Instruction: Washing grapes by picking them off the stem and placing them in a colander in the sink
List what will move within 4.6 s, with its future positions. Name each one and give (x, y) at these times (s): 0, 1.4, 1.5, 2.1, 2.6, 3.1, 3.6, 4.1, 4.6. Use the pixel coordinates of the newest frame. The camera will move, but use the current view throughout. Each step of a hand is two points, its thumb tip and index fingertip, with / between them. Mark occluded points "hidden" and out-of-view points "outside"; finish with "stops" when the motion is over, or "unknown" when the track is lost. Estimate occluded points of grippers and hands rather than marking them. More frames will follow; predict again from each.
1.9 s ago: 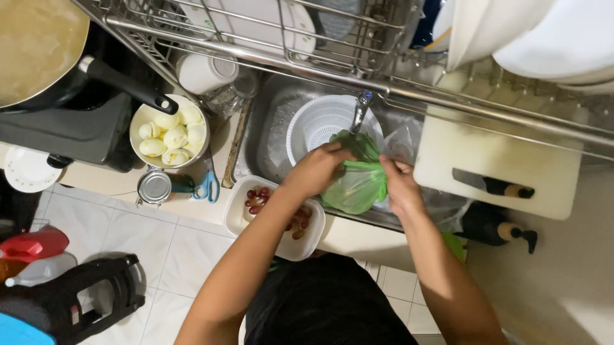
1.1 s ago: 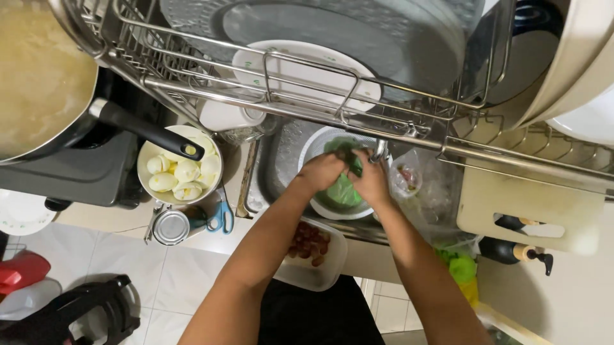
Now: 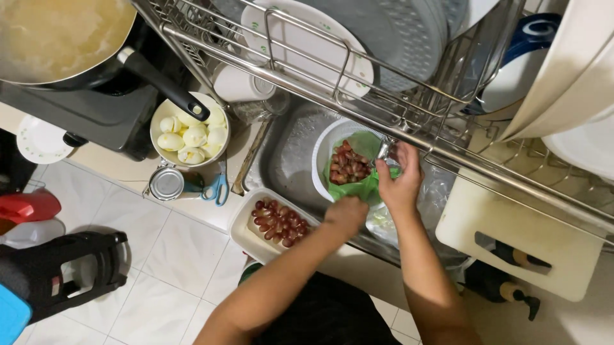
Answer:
bunch of red grapes: (348, 165) (345, 161) (343, 160) (344, 164) (345, 163) (347, 164) (348, 165) (351, 165) (371, 149)
left hand: (357, 212)/(357, 217) (247, 263)/(248, 245) (247, 263)/(249, 244) (233, 264)/(234, 247) (226, 257)/(226, 240) (226, 265)/(227, 249) (228, 265)/(228, 249) (238, 256)/(216, 229) (254, 242)/(247, 220)
right hand: (378, 161)/(403, 141) (346, 174)/(353, 143) (342, 173)/(346, 153) (338, 163)/(340, 159) (343, 153)/(341, 163) (344, 185)/(354, 166) (348, 184)/(357, 162) (360, 190)/(369, 193) (384, 171)/(390, 185)

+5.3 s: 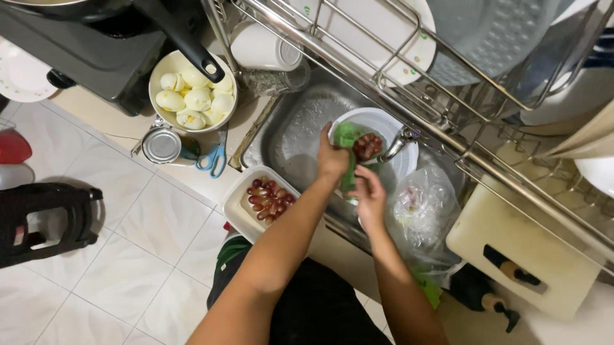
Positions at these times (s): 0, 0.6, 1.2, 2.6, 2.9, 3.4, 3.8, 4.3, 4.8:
green plastic bag: (346, 149) (348, 162) (352, 165) (333, 148) (348, 166) (351, 155) (352, 154) (349, 159) (354, 163)
bunch of red grapes: (367, 147) (359, 150) (366, 150) (355, 150) (355, 149) (343, 148) (338, 145) (330, 140) (296, 154)
left hand: (350, 150)/(333, 124) (358, 158)/(358, 123) (345, 154)/(336, 123) (356, 148)/(353, 104) (343, 154)/(350, 133) (346, 177)/(344, 129) (338, 137)/(348, 104) (331, 157)/(335, 122) (332, 158)/(340, 132)
right hand: (362, 178)/(364, 167) (373, 164)/(374, 157) (368, 156)/(381, 137) (341, 176)/(339, 165) (361, 164)/(368, 156) (367, 143)/(366, 153) (371, 167)/(375, 154) (366, 163)/(368, 162) (371, 150)/(370, 145)

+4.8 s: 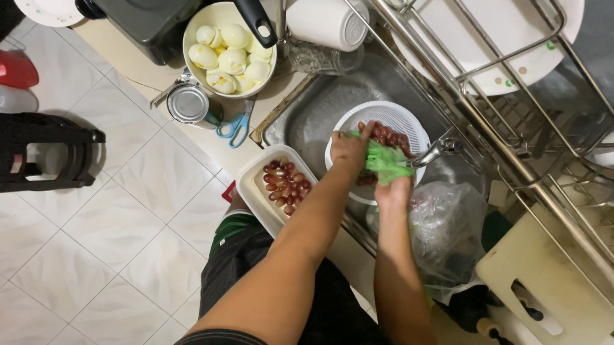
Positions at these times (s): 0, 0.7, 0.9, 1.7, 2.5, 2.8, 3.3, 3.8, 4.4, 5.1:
green plastic bag: (388, 161) (385, 159) (385, 167) (387, 174) (394, 181) (390, 177) (390, 192) (416, 223) (434, 220) (432, 210)
bunch of red grapes: (386, 140) (386, 140) (386, 140) (386, 140) (386, 140) (386, 140) (386, 140) (386, 140) (386, 140) (373, 143)
left hand: (357, 150)/(370, 124) (397, 129)/(404, 95) (394, 126)/(405, 92) (394, 149)/(402, 124) (390, 157)/(394, 143) (369, 139)/(384, 120) (404, 177)/(410, 142) (395, 204)/(407, 178) (288, 194)/(296, 161) (279, 211)/(284, 178)
right hand: (399, 150)/(398, 145) (392, 173)/(389, 170) (396, 174)/(399, 164) (385, 183)/(393, 172) (409, 189)/(409, 176) (409, 186)/(419, 176) (399, 188)/(410, 184) (419, 222)/(431, 213) (428, 243)/(450, 218) (359, 166)/(369, 154)

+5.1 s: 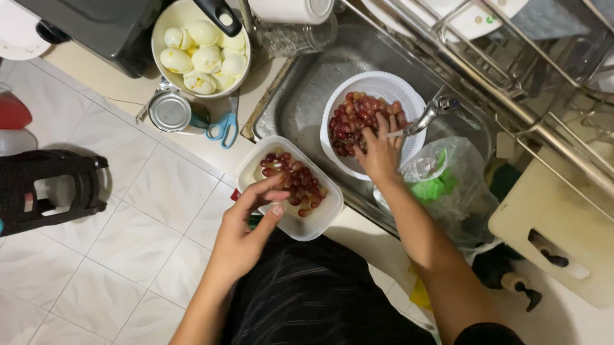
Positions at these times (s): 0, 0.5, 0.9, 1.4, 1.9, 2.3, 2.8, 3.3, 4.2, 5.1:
bunch of red grapes: (361, 122) (365, 121) (378, 126) (373, 125) (372, 124) (374, 122) (370, 122) stops
left hand: (281, 208)/(280, 174) (338, 161)/(342, 132) (378, 124)/(391, 93) (369, 146)/(379, 103) (368, 132)/(373, 107) (372, 124)/(379, 101) (360, 129)/(362, 123) (366, 119)/(377, 104) (354, 120)/(358, 103) (353, 121)/(357, 102)
right hand: (357, 147)/(365, 133) (371, 123)/(374, 124) (380, 120)/(383, 116) (386, 112)/(386, 112) (378, 127)/(378, 117) (374, 134)/(373, 127) (384, 136)/(378, 128) (382, 121)/(384, 114) (364, 155)/(377, 120) (397, 129)/(390, 131)

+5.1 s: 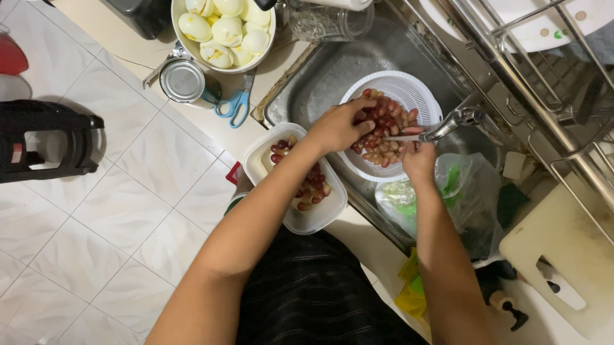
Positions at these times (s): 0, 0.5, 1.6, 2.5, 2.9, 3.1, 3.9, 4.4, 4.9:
bunch of red grapes: (383, 127) (384, 126) (381, 129) (383, 127) (385, 127) (386, 127) (379, 132) (365, 121) (369, 123)
rectangular plastic container of grapes: (295, 178) (295, 178) (295, 178) (295, 178) (295, 178) (295, 178) (295, 178) (282, 166) (280, 163)
left hand: (371, 124)/(377, 104) (375, 130)/(379, 112) (375, 126)/(382, 107) (376, 139)/(381, 119) (374, 137)/(379, 119) (374, 137)/(379, 118) (264, 173)/(245, 135) (235, 152)/(238, 118) (214, 152)/(225, 122)
right hand: (410, 136)/(402, 137) (404, 128)/(408, 126) (404, 121)/(409, 110) (386, 159)/(391, 151) (387, 163)/(387, 150) (388, 161)/(390, 149) (429, 149)/(431, 133) (347, 136)/(374, 105) (367, 138)/(387, 127)

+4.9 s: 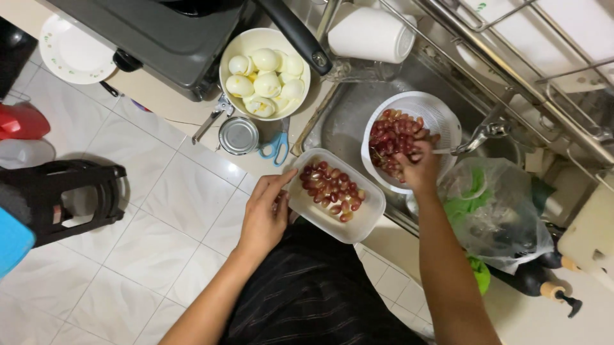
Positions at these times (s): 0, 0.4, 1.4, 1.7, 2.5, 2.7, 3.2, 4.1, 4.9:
bunch of red grapes: (396, 141) (400, 142) (424, 148) (419, 147) stops
left hand: (285, 196)/(295, 170) (333, 195)/(340, 174) (414, 158)/(441, 122) (412, 149)/(415, 131) (419, 156)/(428, 135) (413, 155)/(428, 140) (407, 157)/(415, 139) (420, 160)/(426, 133) (423, 166)/(426, 132)
right hand: (397, 155)/(414, 143) (402, 154)/(413, 142) (435, 154)/(435, 151) (410, 162)/(425, 148) (419, 157)/(424, 149) (426, 154)/(428, 148) (424, 152)/(430, 146) (430, 151)/(441, 147) (430, 147)/(442, 142)

